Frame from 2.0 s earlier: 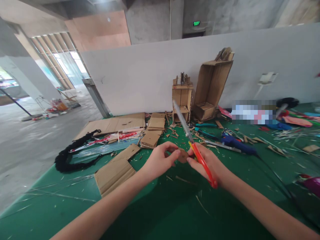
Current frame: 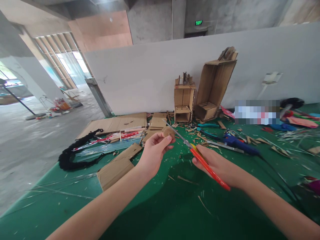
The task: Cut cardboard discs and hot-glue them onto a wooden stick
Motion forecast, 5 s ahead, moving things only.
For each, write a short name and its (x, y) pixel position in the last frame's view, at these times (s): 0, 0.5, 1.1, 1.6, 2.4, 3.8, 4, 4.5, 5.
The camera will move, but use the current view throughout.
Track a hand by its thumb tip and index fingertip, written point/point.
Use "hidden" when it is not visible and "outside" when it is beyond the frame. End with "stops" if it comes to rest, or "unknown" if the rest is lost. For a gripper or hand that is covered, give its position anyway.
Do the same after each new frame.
cardboard discs on a wooden stick: (169, 133) (166, 132) (166, 134) (166, 133) (168, 134) (167, 131) (169, 131) (169, 133) (164, 129)
left hand: (172, 136)/(168, 138) (169, 135)/(166, 138) (171, 136)/(167, 138) (170, 136)/(167, 136) (172, 137)/(170, 135) (168, 131)/(168, 131) (170, 133)/(170, 133) (171, 133)/(170, 133) (165, 130)/(165, 128)
right hand: (191, 159)/(201, 162) (189, 161)/(199, 164) (189, 161)/(197, 163) (188, 163)/(197, 164) (191, 165)/(200, 166) (189, 165)/(189, 160) (189, 164)/(189, 161) (189, 163)/(196, 165) (190, 165)/(195, 166)

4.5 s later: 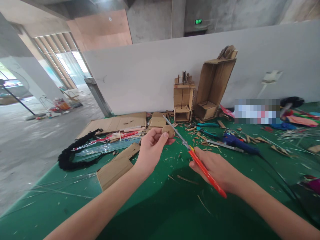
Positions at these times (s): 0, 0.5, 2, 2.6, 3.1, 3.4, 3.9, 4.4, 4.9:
cardboard discs on a wooden stick: (168, 132) (163, 128) (166, 130) stops
left hand: (170, 132)/(169, 132) (164, 129)/(164, 127) (167, 132)/(168, 131) (165, 131)/(167, 128) (167, 130)/(169, 128) (167, 131)/(168, 129) (166, 131)/(169, 130) (165, 129)/(164, 127) (166, 131)/(164, 130)
right hand: (188, 162)/(195, 165) (189, 164)/(194, 165) (188, 163)/(195, 165) (188, 167)/(191, 166) (188, 168)/(192, 166) (188, 164)/(195, 166) (188, 164)/(197, 167) (189, 164)/(195, 165) (191, 170)/(192, 166)

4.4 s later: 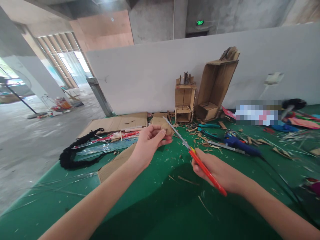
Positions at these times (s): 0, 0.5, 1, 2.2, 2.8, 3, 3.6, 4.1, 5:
cardboard discs on a wooden stick: (167, 131) (168, 131) (168, 130) (167, 131) (166, 132) (165, 131) (163, 128) (162, 125) (166, 130)
left hand: (167, 129)/(166, 128) (168, 131)/(166, 130) (167, 131)/(166, 128) (169, 134)/(169, 132) (166, 136)/(170, 133) (165, 135)/(169, 131) (164, 134)/(165, 126) (164, 135)/(167, 131) (164, 133)/(162, 125)
right hand: (191, 165)/(196, 166) (193, 171)/(194, 167) (190, 162)/(198, 166) (191, 168)/(195, 168) (191, 163)/(201, 164) (190, 161)/(202, 163) (191, 165)/(199, 164) (192, 162)/(198, 156) (192, 161)/(201, 161)

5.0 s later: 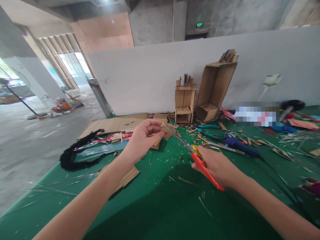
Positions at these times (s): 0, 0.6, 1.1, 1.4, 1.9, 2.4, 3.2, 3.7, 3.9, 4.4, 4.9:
scissors with red and yellow handles: (194, 153) (193, 153) (195, 150) (203, 140) (206, 147) (206, 147) (206, 147) (206, 147) (206, 147) (206, 147) (201, 144)
cardboard discs on a wooden stick: (166, 131) (166, 131) (165, 130) (161, 133) (182, 150) (184, 156) (181, 154) (180, 154) (180, 154) (181, 153) (167, 139)
left hand: (164, 134)/(163, 126) (163, 133)/(160, 125) (162, 131)/(159, 123) (160, 130)/(159, 123) (178, 147)/(179, 141) (183, 155)/(183, 147) (181, 156)/(181, 145) (182, 155)/(180, 146) (183, 156)/(181, 147) (183, 156)/(180, 147) (168, 142)/(166, 134)
right hand: (192, 162)/(201, 162) (191, 163)/(202, 163) (193, 157)/(204, 159) (201, 146)/(208, 148) (191, 160)/(189, 142) (183, 165)/(181, 153) (183, 161)/(181, 149) (187, 159)/(180, 149) (187, 159)/(181, 152) (186, 159)/(181, 151) (213, 156)/(215, 151)

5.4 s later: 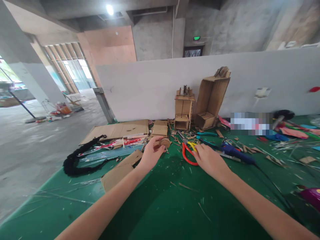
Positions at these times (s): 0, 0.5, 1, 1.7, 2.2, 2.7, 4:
cardboard discs on a wooden stick: (165, 143) (171, 146) (172, 148) (170, 149) (172, 147) (173, 149) (174, 149)
blue hot glue gun: (234, 152) (230, 149) (231, 143) (208, 158) (206, 160) (206, 160) (207, 164)
left hand: (166, 146)/(164, 138) (169, 147)/(169, 143) (176, 154)/(174, 144) (174, 154)/(165, 142) (175, 153)/(167, 152) (177, 155)/(172, 154) (178, 154)/(175, 157)
right hand: (197, 151)/(196, 150) (236, 155)/(233, 152) (221, 146)/(221, 146) (195, 164)/(192, 164) (192, 165)/(192, 167) (192, 164)/(192, 168) (199, 169)/(197, 166)

